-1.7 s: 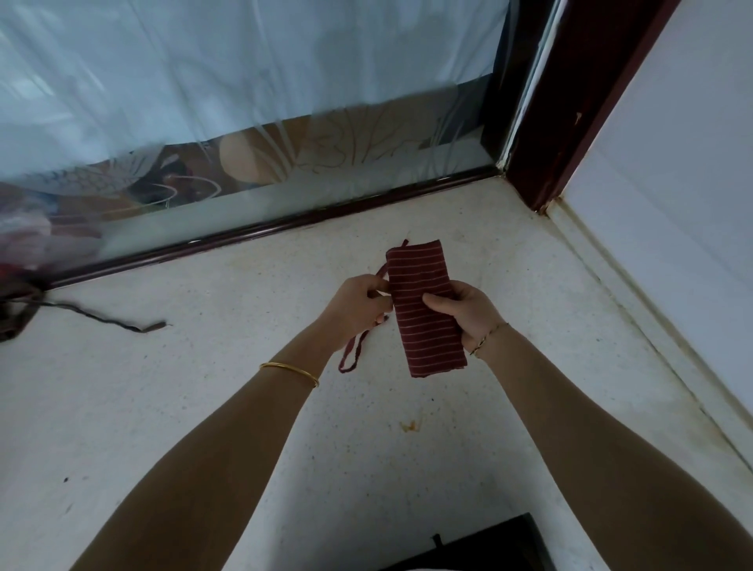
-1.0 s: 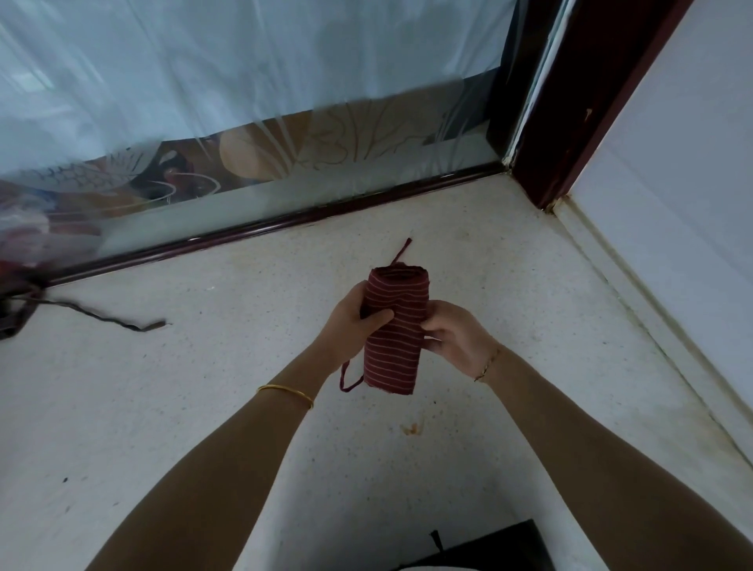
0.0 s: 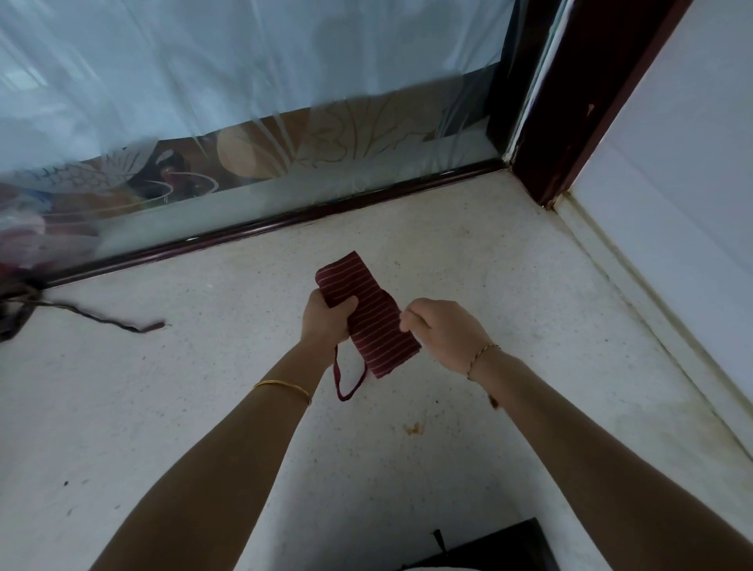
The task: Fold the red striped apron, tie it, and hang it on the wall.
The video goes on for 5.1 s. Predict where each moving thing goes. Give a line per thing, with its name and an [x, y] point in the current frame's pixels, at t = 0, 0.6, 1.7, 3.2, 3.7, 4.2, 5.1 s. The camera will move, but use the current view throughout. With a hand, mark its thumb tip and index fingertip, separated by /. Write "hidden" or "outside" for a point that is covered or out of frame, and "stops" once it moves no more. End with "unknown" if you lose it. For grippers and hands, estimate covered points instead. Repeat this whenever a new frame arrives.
red striped apron: [368, 316] [413, 307] [401, 374] [411, 384] [410, 387] [403, 391] [400, 394]
left hand: [355, 298]/[347, 293] [396, 297]/[390, 300] [420, 322]/[414, 324] [400, 380]/[420, 358] [424, 367]/[425, 363] [411, 364]/[417, 364] [414, 371]/[407, 365]
right hand: [402, 311]/[407, 330] [434, 336]/[425, 345] [394, 361]/[390, 336] [434, 358]/[439, 362] [409, 355]/[417, 358] [425, 353]/[420, 351] [424, 347]/[409, 353]

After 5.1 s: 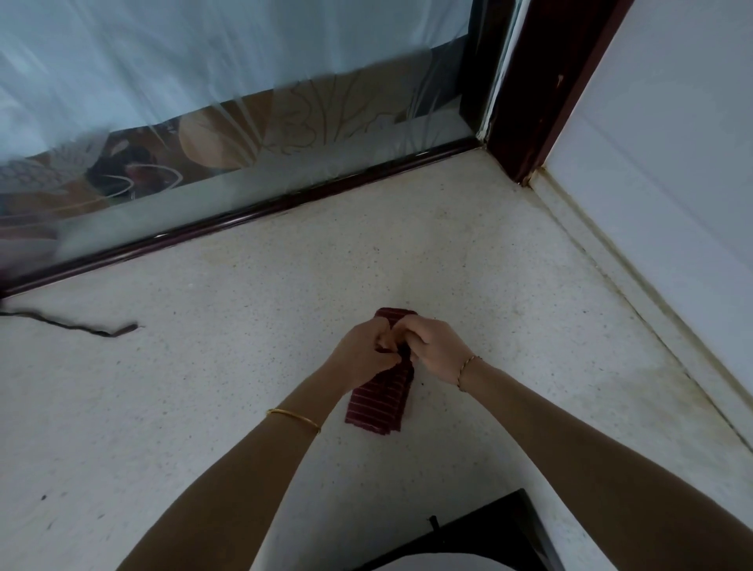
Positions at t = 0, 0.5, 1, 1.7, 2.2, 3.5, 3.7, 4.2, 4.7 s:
red striped apron: [385, 379] [384, 394] [383, 393] [388, 366] [386, 357] [382, 376] [380, 377] [374, 378] [386, 370]
left hand: [397, 356]/[389, 350] [396, 370]/[397, 365] [394, 360]/[390, 360] [379, 357]/[376, 354] [375, 349]/[370, 353] [392, 348]/[389, 349] [390, 345]/[386, 346] [389, 362]/[387, 345] [380, 345]/[390, 337]
right hand: [406, 330]/[392, 337] [404, 365]/[388, 357] [403, 364]/[392, 363] [402, 355]/[404, 349] [411, 336]/[416, 343] [399, 344]/[397, 348] [401, 341]/[399, 349] [400, 351]/[388, 343] [393, 350]/[401, 365]

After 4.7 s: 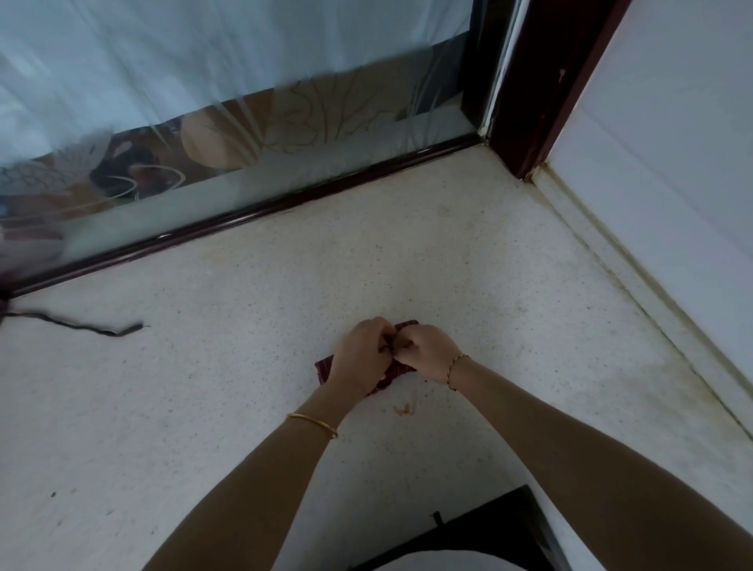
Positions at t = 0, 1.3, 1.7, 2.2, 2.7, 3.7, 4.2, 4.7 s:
red striped apron: [389, 367] [383, 372] [464, 334] outside hidden hidden hidden hidden
left hand: [383, 342]/[393, 334] [388, 353]/[388, 348] [473, 301]/[486, 300] unknown
right hand: [396, 348]/[405, 363] [424, 343]/[410, 339] [519, 317]/[499, 291] outside unknown

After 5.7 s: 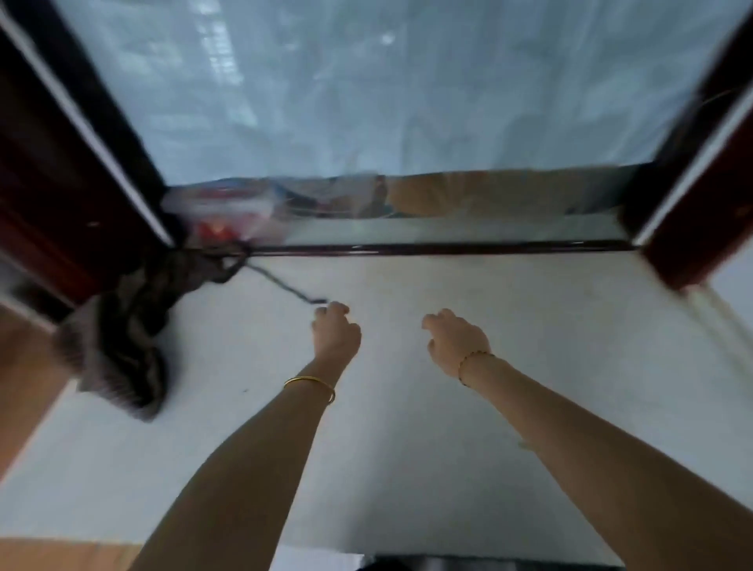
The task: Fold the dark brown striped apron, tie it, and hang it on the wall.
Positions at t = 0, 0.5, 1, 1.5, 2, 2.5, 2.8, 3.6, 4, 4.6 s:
dark brown striped apron: [132, 320] [123, 304] [234, 288] [410, 348] [426, 341] [416, 335] [413, 332] [423, 318] [438, 297] [500, 313]
left hand: [346, 329]/[344, 313] [151, 364]/[98, 346] [309, 339]/[334, 337] unknown
right hand: [435, 333]/[427, 319] [328, 331]/[330, 327] [366, 302]/[375, 295] [462, 384]/[461, 356] [502, 352]/[481, 347] [554, 362]/[554, 355] [479, 319]/[473, 312] [487, 317]/[485, 311] [493, 249]/[484, 243] [668, 180]/[645, 175]

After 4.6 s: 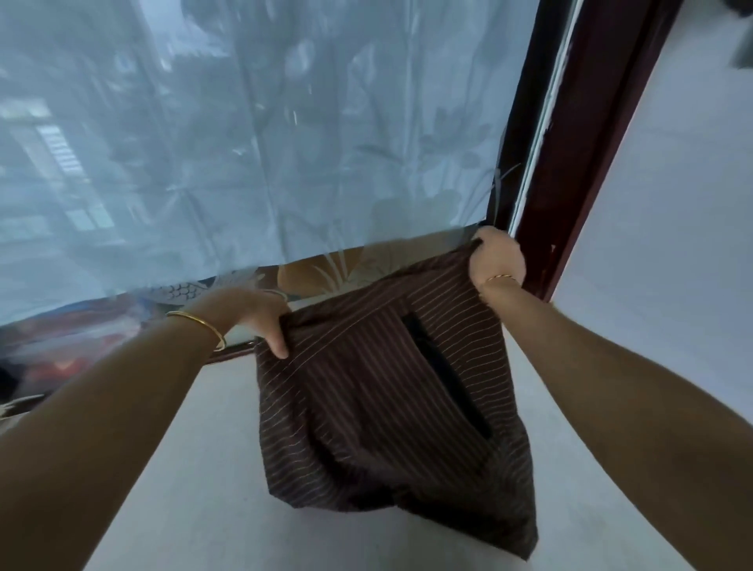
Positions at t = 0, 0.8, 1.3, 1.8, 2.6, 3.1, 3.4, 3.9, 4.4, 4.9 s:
dark brown striped apron: [394, 400] [345, 299] [360, 381] [371, 440] [392, 439] [389, 437] [387, 436] [392, 436] [391, 452] [387, 448]
left hand: [287, 361]/[291, 333] [243, 318]/[255, 293] unknown
right hand: [491, 244]/[476, 242] [501, 260]/[492, 244] unknown

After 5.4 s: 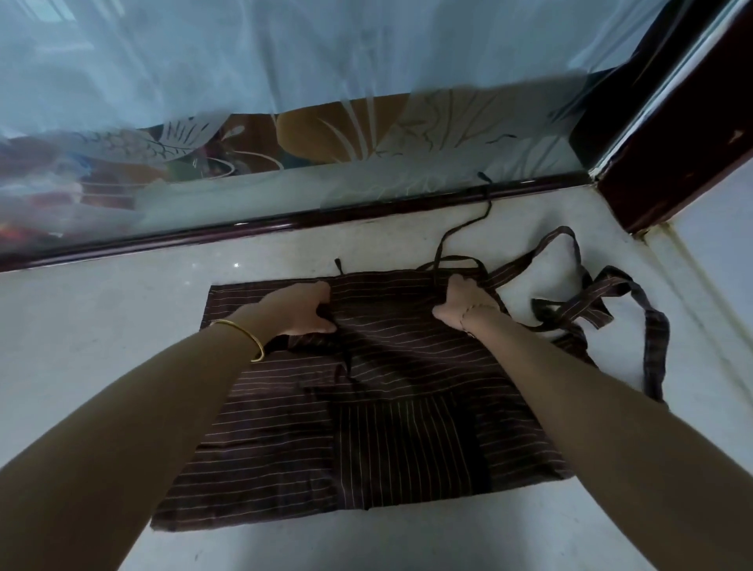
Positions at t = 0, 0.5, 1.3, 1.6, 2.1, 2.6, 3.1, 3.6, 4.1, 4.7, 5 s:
dark brown striped apron: [398, 386] [380, 381] [382, 379] [375, 379] [374, 378] [372, 374] [367, 374] [316, 405] [313, 389] [349, 395] [353, 396]
left hand: [333, 326]/[327, 304] [264, 304]/[252, 295] [231, 295]/[221, 284] [216, 305]/[205, 296] [229, 297]/[231, 277] [230, 292]/[219, 279] [213, 290]/[205, 308] [128, 328]/[111, 337] [384, 352]/[399, 318] [467, 390]/[487, 369] [460, 396]/[488, 364]
right hand: [435, 309]/[448, 293] [451, 268]/[457, 256] [465, 283]/[476, 269] [401, 284]/[392, 266] [352, 278]/[360, 265] [376, 270]/[366, 264] [379, 297]/[383, 279] [358, 361]/[375, 326] [446, 378]/[447, 361] [537, 425]/[534, 406] [575, 492]/[550, 455]

